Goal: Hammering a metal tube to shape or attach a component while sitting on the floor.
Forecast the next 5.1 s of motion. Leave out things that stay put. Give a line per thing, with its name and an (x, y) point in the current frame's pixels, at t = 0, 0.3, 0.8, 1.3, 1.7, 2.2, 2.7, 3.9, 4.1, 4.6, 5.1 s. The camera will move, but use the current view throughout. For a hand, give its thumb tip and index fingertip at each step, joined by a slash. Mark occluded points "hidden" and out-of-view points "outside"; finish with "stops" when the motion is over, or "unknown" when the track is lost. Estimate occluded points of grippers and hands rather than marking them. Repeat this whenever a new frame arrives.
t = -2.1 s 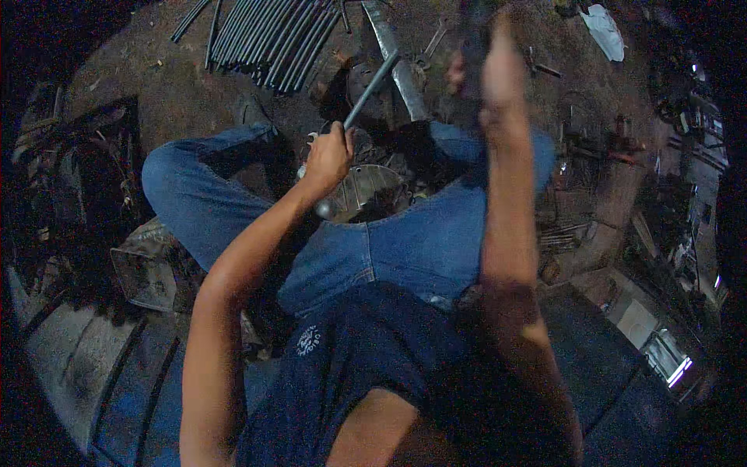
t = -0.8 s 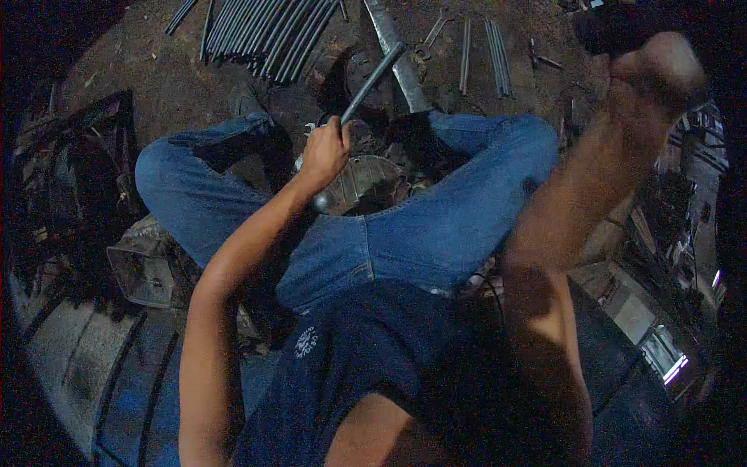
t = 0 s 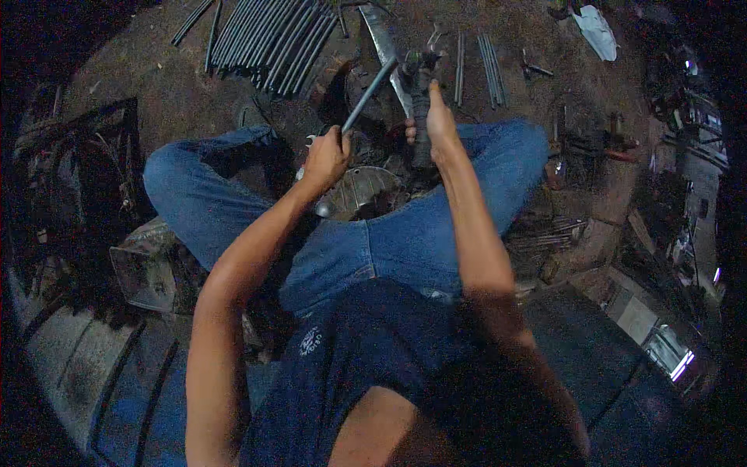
hammer with black wrapped handle: (421, 100) (570, 28) (427, 94) (478, 46) (411, 79) (417, 109) (442, 59) (412, 78) (442, 82) (492, 37) (418, 88)
right hand: (433, 81)/(409, 104) outside (447, 81)/(418, 104) (507, 9)/(463, 36) (427, 53)/(397, 76) (429, 88)/(406, 109) (483, 21)/(431, 40) (448, 53)/(419, 72) (460, 75)/(431, 93) outside/(466, 19) (440, 75)/(407, 95)

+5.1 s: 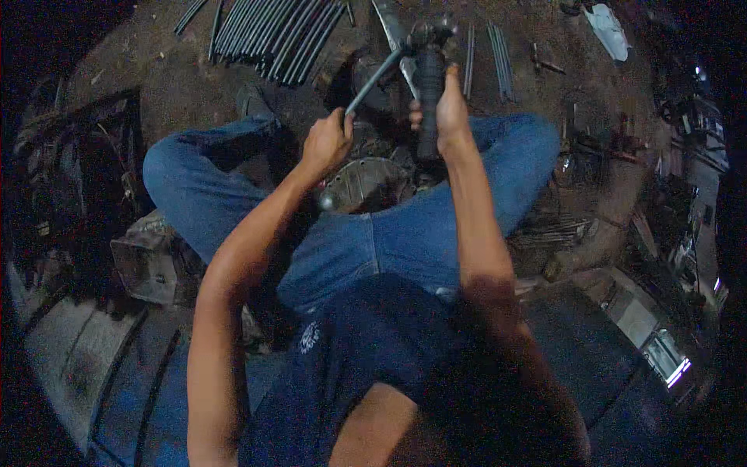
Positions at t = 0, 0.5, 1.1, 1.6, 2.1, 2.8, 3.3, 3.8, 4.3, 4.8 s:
hammer with black wrapped handle: (430, 82) (466, 47) (444, 80) (474, 46) (435, 74) (540, 33) (450, 75) (473, 50) (444, 68) (437, 90)
left hand: (350, 120)/(343, 121) (354, 115)/(343, 110) (355, 112)/(346, 113) (357, 112)/(347, 119) (356, 109)/(346, 116) (355, 109)/(348, 117) (357, 109)/(347, 117) (359, 109)/(349, 121) stops
right hand: (453, 70)/(417, 89) (492, 19)/(447, 41) (462, 60)/(431, 81) (499, 26)/(458, 47) (460, 58)/(421, 79) (573, 17)/(517, 20) (470, 57)/(438, 83) (492, 22)/(453, 45) (459, 43)/(423, 66) (450, 64)/(423, 88)

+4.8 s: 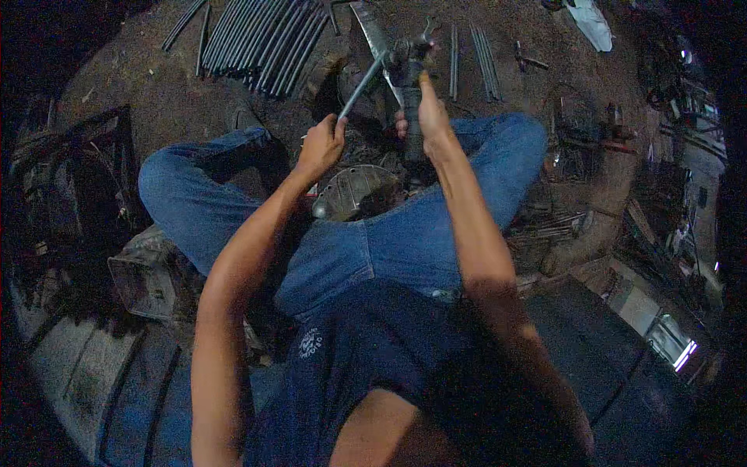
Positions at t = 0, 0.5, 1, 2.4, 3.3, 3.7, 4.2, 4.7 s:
hammer with black wrapped handle: (412, 96) (397, 65) (412, 104) (460, 32) (410, 101) (515, 21) (423, 98) (511, 23)
right hand: (423, 70)/(399, 95) (443, 20)/(415, 49) (428, 83)/(406, 108) outside/(440, 22) (417, 86)/(399, 112) (605, 4)/outside (437, 84)/(412, 111) outside

